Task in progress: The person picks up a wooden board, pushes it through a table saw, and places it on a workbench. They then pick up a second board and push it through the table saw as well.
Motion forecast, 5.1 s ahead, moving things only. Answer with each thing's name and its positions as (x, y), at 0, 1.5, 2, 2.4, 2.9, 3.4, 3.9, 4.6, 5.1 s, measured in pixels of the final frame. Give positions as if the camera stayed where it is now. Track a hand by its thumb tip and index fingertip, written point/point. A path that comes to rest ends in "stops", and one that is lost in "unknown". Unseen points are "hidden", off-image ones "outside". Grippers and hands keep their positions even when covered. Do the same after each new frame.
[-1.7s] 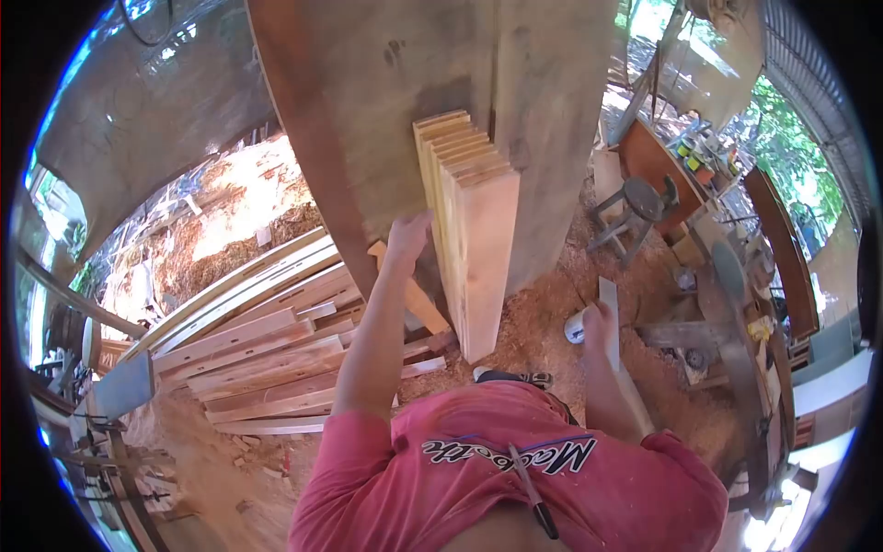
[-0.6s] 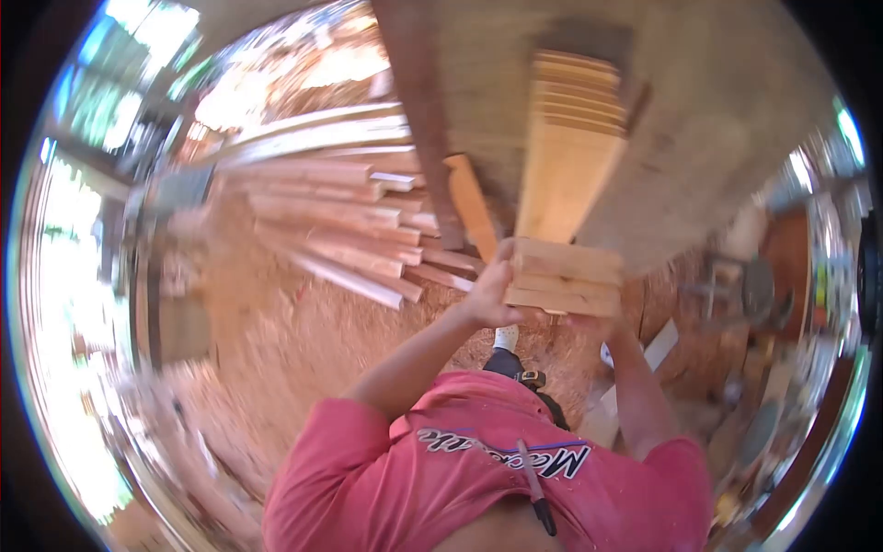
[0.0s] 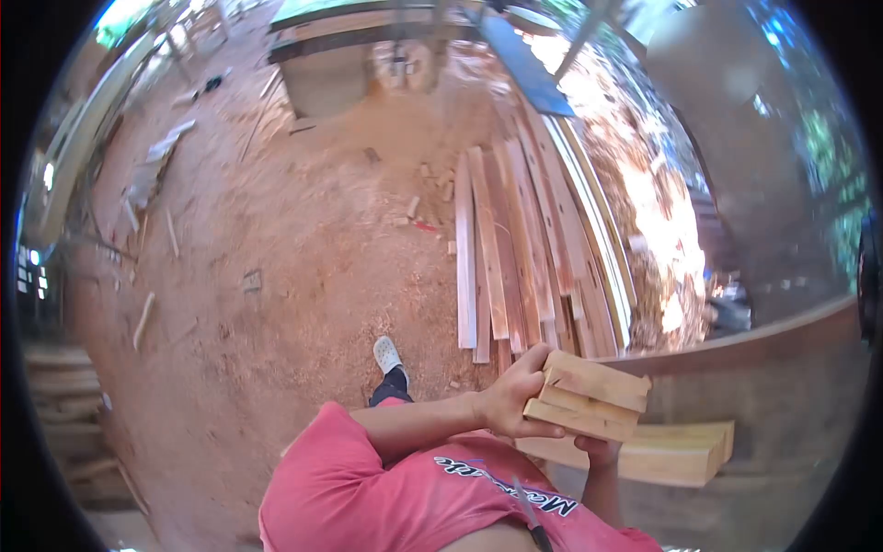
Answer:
wide pale wooden board: (579, 420) (406, 9) (412, 5) outside (414, 22) (400, 24) outside outside outside
pair of pale wooden boards: (593, 386) outside outside outside outside (389, 6) stops
left hand: (559, 438)/(577, 386) (388, 6)/outside outside outside (412, 7)/(399, 5) (375, 8)/(375, 9) outside outside outside
right hand: (576, 438)/(601, 391) (424, 7)/(424, 6) (440, 11)/(440, 9) (443, 6)/outside (427, 17)/(431, 11) (407, 60)/(415, 58) outside outside outside

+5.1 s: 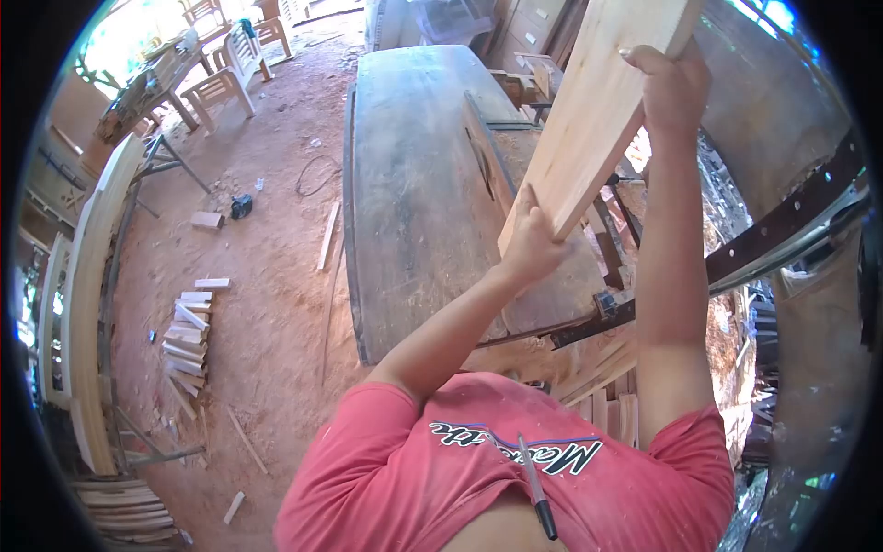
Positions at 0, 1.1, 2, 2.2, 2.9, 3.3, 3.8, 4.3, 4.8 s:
wide pale wooden board: (593, 110) (542, 86) (522, 98) (521, 99) (514, 98) (508, 92) (497, 73) (485, 53) (470, 48)
left hand: (568, 246)/(544, 207) (541, 183)/(523, 158) (530, 161)/(514, 146) (528, 157)/(512, 138) (520, 144)/(505, 124) (515, 135)/(500, 118) (509, 121)/(495, 110) (497, 102)/(485, 93) (475, 84)/(469, 73)
right hand: (633, 46)/(642, 21) (546, 81)/(551, 70) (541, 66)/(542, 42) (541, 63)/(540, 41) (532, 53)/(534, 27) (523, 47)/(525, 22) (507, 39)/(510, 16) (493, 27)/(496, 9) (471, 15)/(474, 0)

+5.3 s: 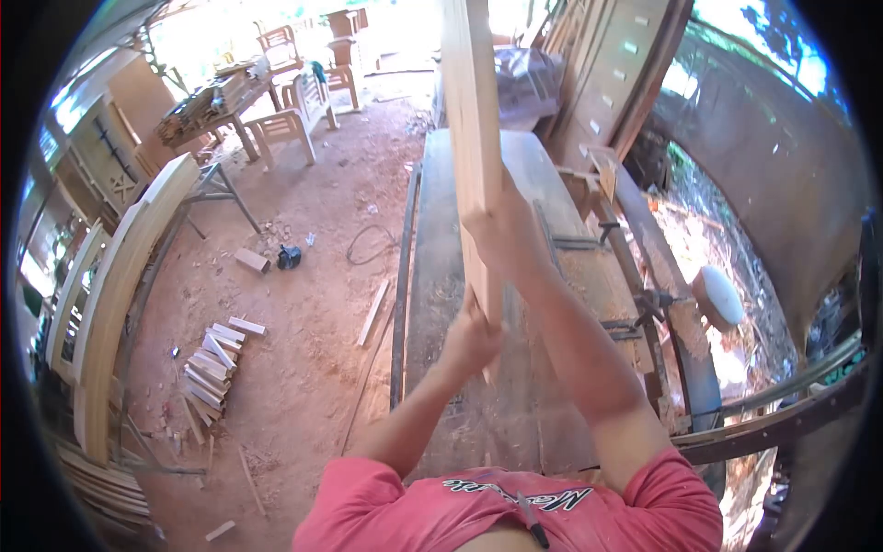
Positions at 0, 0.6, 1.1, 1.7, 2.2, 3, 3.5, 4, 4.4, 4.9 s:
wide pale wooden board: (475, 159) (510, 354) (584, 324) (657, 269) (618, 251) (608, 254) (602, 252) (592, 241) (586, 231) (582, 208)
left hand: (498, 330)/(483, 288) (413, 385)/(360, 387) (569, 179)/(563, 207) (625, 333)/(613, 292) (606, 330)/(591, 293) (600, 318)/(590, 286) (595, 309)/(591, 279) (593, 287)/(580, 259) (588, 273)/(578, 252) (582, 258)/(573, 238)
right hand: (486, 204)/(493, 148) (549, 318)/(528, 298) (653, 306)/(646, 255) (658, 293)/(663, 274) (640, 235)/(644, 218) (623, 253)/(628, 235) (624, 245)/(626, 220) (617, 219)/(617, 194) (610, 205)/(609, 184) (600, 191)/(603, 171)

